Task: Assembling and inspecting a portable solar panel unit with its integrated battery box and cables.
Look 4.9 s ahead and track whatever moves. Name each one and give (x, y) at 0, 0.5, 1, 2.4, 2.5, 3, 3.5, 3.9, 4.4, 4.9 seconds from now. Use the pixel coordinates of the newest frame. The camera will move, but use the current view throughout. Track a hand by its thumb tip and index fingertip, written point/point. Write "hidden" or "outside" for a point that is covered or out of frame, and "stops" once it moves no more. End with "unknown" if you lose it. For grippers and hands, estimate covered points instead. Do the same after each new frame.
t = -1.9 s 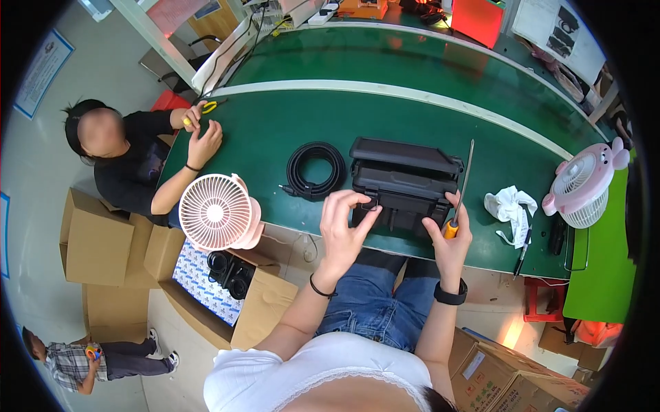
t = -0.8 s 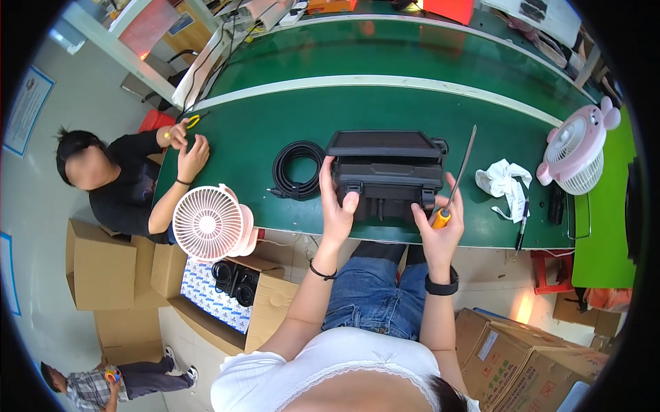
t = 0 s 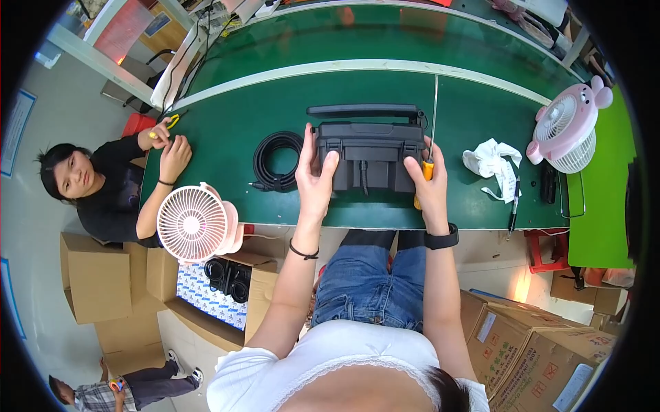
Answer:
black solar panel battery box with cable: (369, 150) (370, 144) (347, 122) (352, 123) (352, 123) (355, 124) (353, 122) (352, 123) (351, 122) (355, 136)
long yellow-handled screwdriver: (430, 158) (428, 151) (407, 190) (401, 200) (401, 203) (388, 204) (381, 211) (381, 209) (377, 214) (397, 226)
left hand: (336, 153)/(309, 127) (384, 155)/(388, 116) (348, 105)/(344, 96) (347, 111)/(345, 100) (347, 111)/(345, 99) (341, 116)/(346, 100) (335, 110)/(340, 98) (334, 111)/(339, 98) (334, 114)/(340, 102) (332, 134)/(337, 118)
right hand: (404, 158)/(420, 138) (408, 149)/(418, 134) (409, 221)/(413, 186) (400, 220)/(400, 189) (402, 224)/(401, 192) (388, 227)/(388, 196) (381, 226)/(382, 198) (384, 225)/(383, 197) (374, 230)/(377, 201) (392, 249)/(391, 236)

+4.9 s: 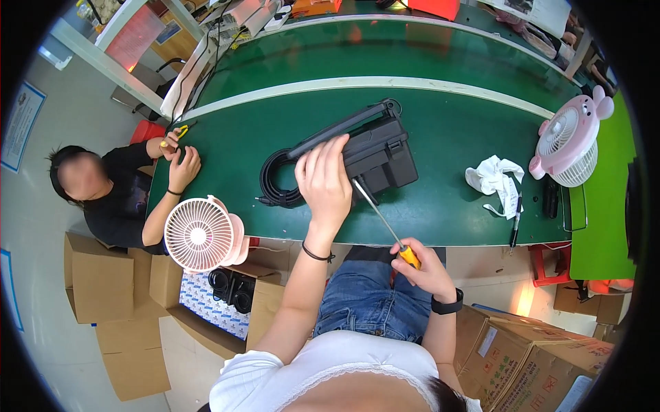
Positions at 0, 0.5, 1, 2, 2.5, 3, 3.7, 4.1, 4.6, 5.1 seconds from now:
black solar panel battery box with cable: (358, 154) (368, 217) (376, 190) (377, 200) (321, 166) (273, 122) (290, 109) stops
long yellow-handled screwdriver: (398, 242) (472, 208) (475, 215) (477, 192) (455, 180) (456, 182) (457, 183) (457, 182) (456, 184) (477, 200)
left hand: (335, 153)/(341, 136) (354, 253)/(357, 240) (395, 234)/(380, 220) (390, 240)/(378, 230) (341, 203)/(324, 191) (284, 132)/(244, 119) (293, 117)/(265, 103) (307, 141)/(294, 135) (400, 254)/(390, 257) (437, 233)/(423, 235)
right hand: (392, 265)/(392, 252) (450, 213)/(459, 211) (459, 210)/(463, 211) (445, 196)/(461, 193) (440, 187)/(444, 178) (441, 191)/(444, 179) (442, 192)/(445, 180) (443, 191)/(446, 179) (441, 193)/(446, 180) (465, 201)/(461, 192)

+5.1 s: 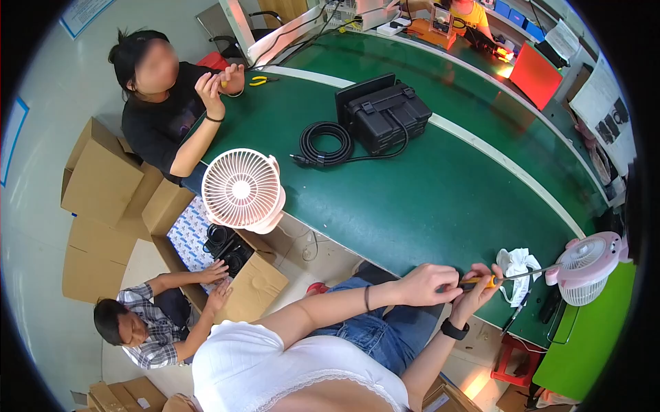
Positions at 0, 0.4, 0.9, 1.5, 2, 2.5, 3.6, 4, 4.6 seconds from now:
long yellow-handled screwdriver: (498, 279) (480, 273) (475, 277) (476, 288) stops
left hand: (456, 291)/(443, 287) (455, 301)/(457, 283) (444, 293)/(460, 273) (445, 299)/(449, 284) (446, 299)/(449, 285) (445, 297)/(447, 282) (442, 297)/(451, 281) (447, 295)/(455, 275) (449, 288)/(458, 273)
right hand: (489, 275)/(488, 266) (483, 277)/(465, 269) (448, 278)/(451, 261) (456, 274)/(445, 269) (455, 273)/(448, 268) (454, 272)/(448, 267) (456, 272)/(451, 268) (456, 268)/(452, 262) (458, 269)/(453, 262)

